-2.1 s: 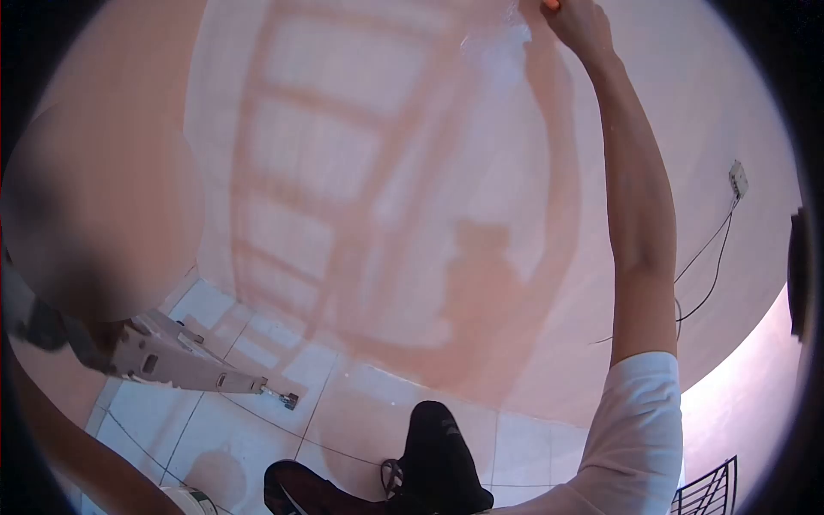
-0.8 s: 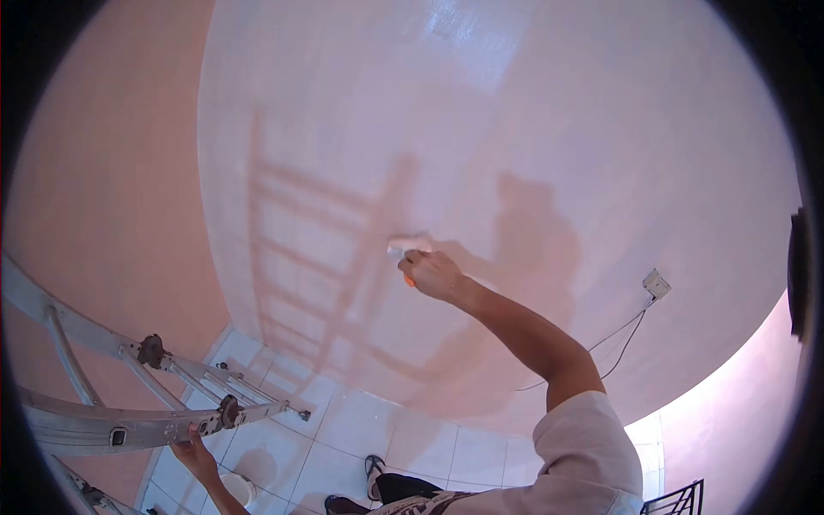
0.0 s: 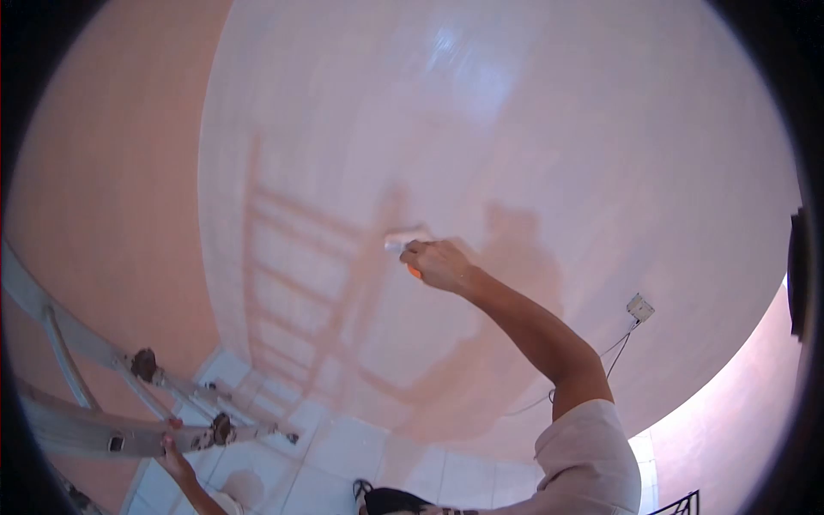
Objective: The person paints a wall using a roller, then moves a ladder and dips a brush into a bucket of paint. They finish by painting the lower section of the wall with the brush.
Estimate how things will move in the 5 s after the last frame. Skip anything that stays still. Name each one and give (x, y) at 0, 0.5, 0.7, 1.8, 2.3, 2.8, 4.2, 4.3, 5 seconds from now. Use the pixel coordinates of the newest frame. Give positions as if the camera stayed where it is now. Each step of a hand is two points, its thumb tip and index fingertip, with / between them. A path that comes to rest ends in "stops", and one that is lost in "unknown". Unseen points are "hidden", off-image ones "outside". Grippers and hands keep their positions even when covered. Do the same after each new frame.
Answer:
paintbrush with orange handle: (406, 252) outside outside hidden hidden (445, 88) (402, 179) (373, 213) (371, 217)
right hand: (419, 255)/(414, 252) outside outside unknown

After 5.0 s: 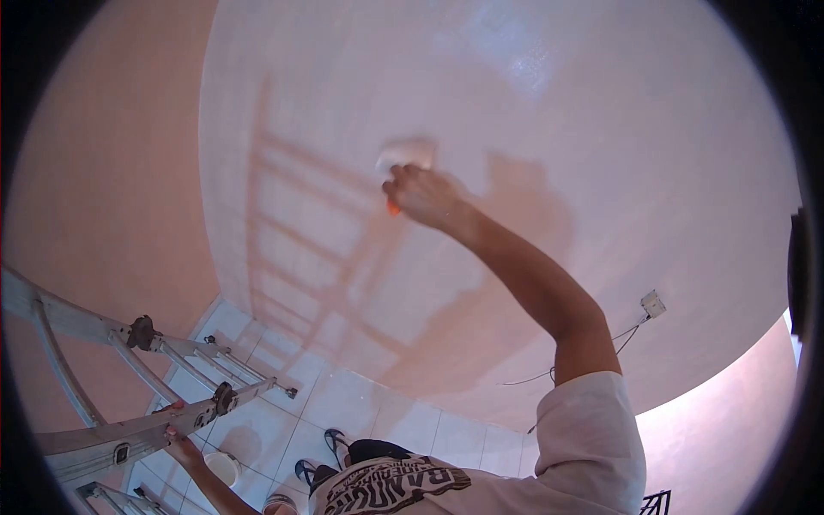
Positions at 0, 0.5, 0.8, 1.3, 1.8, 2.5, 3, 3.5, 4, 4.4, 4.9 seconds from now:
paintbrush with orange handle: (399, 176) (558, 29) (422, 227) (515, 106) (513, 119) (411, 242) (387, 297) (390, 418) (172, 360) (174, 377) (178, 395)
aluminium folding ladder: (126, 412) (126, 412) (126, 412) (126, 412) (126, 412) (126, 412) (126, 412) (126, 412) (126, 412) (114, 468) (104, 485)
left hand: (168, 430)/(167, 409) (166, 428)/(167, 406) (166, 427)/(166, 405) (166, 428)/(167, 404) (165, 427)/(165, 403) (164, 430)/(160, 404) (161, 432)/(158, 405) outside unknown
right hand: (400, 194)/(399, 192) (560, 26)/(556, 17) (433, 231)/(426, 228) (511, 126)/(513, 123) (514, 134)/(508, 116) (417, 254)/(411, 244) (386, 316)/(384, 306) (384, 426)/(383, 423) (168, 376)/(173, 369) (151, 366)/(155, 363) (169, 411)/(172, 398)

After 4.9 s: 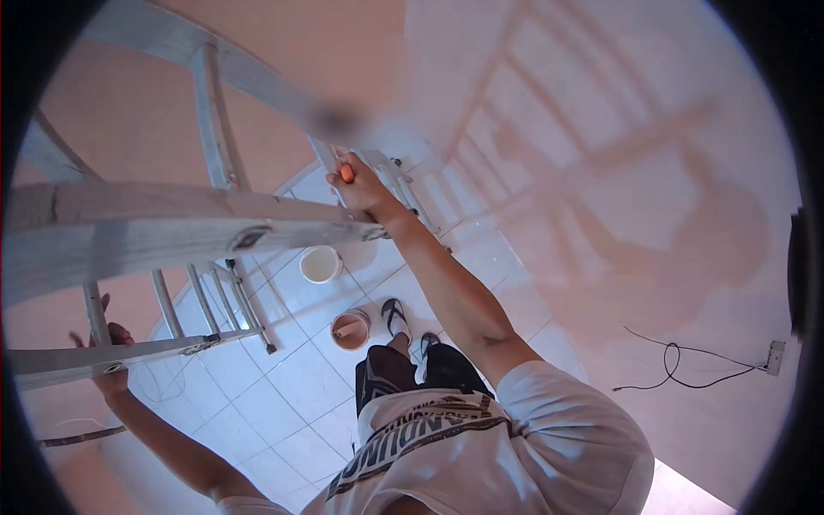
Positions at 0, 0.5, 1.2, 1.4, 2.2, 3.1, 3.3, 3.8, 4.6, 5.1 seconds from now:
paintbrush with orange handle: (345, 167) (342, 165) (344, 164) (354, 164) hidden hidden hidden hidden hidden outside
aluminium folding ladder: (193, 238) (198, 238) (184, 205) (185, 193) hidden hidden hidden hidden hidden outside
left hand: (75, 330)/(106, 300) (76, 296)/(101, 286) (75, 295)/(93, 286) (67, 296)/(83, 286) unknown
right hand: (326, 180)/(336, 169) (324, 181)/(334, 174) (325, 177)/(333, 177) (335, 178)/(346, 177) outside unknown

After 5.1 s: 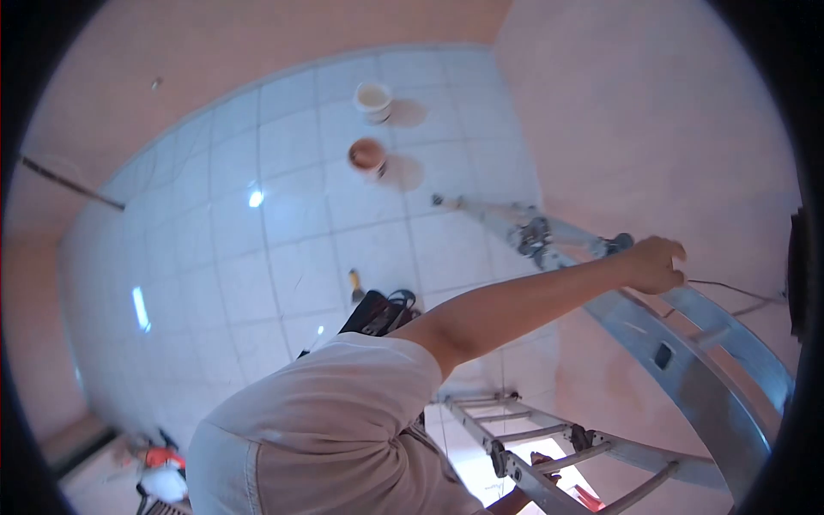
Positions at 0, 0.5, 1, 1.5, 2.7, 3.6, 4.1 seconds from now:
paintbrush with orange handle: (546, 463) (483, 373) (407, 266) (348, 184) (352, 122) (372, 151) (408, 172)
aluminium folding ladder: (599, 354) (577, 351) stops
white plastic bucket: (373, 102) (373, 102) (373, 102) (373, 102) (379, 94) (422, 160) (417, 180)
left hand: (677, 279)/(677, 263) (311, 308)/(322, 310) (54, 128)/(53, 120) (239, 29)/(244, 20) (381, 93)/(375, 94) (423, 157)/(419, 156) (424, 170)/(422, 169)
right hand: (558, 448)/(555, 447) (515, 454)/(513, 455) (392, 385)/(390, 390) (355, 174)/(356, 184) (348, 122)/(345, 127) (365, 148)/(362, 152) (405, 171)/(403, 175)

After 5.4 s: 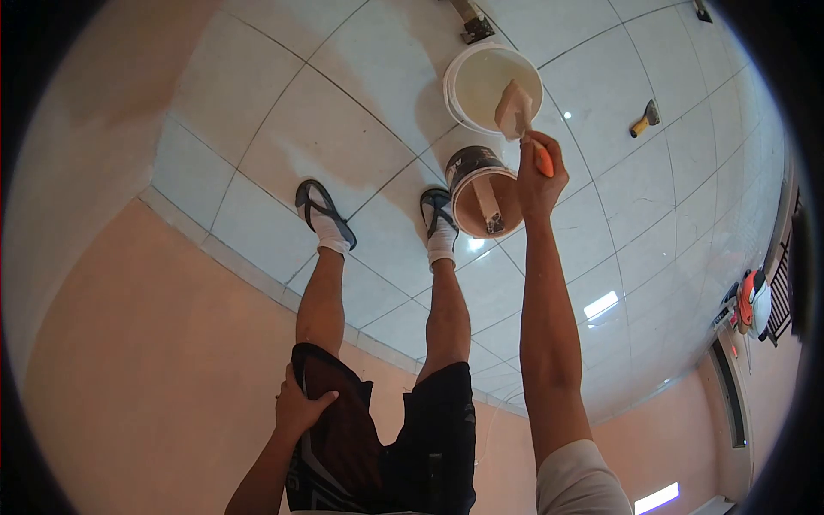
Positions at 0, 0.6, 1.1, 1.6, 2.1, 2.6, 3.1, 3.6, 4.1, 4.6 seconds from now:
paintbrush with orange handle: (523, 126) (553, 218) (512, 232) (500, 221) (498, 200) (507, 222) (501, 206) (513, 259) (544, 290) (510, 240)
right hand: (528, 141)/(531, 137) (570, 246)/(567, 240) (519, 243)/(520, 241) (503, 230)/(504, 229) (503, 201)/(504, 200) (513, 229)/(515, 229) (509, 210)/(510, 208) (528, 281)/(524, 273) (552, 318)/(548, 311) (524, 256)/(522, 255)

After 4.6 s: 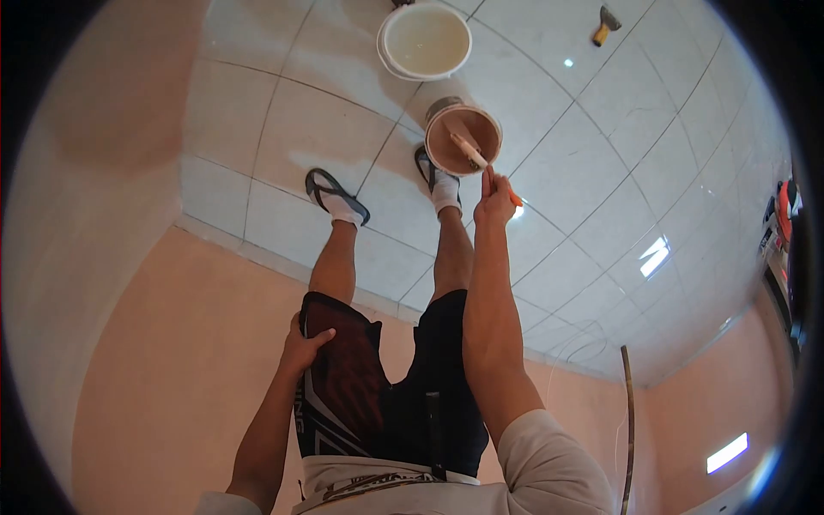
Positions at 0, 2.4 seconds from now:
left hand: (333, 331)/(304, 312) (303, 392)/(305, 382)

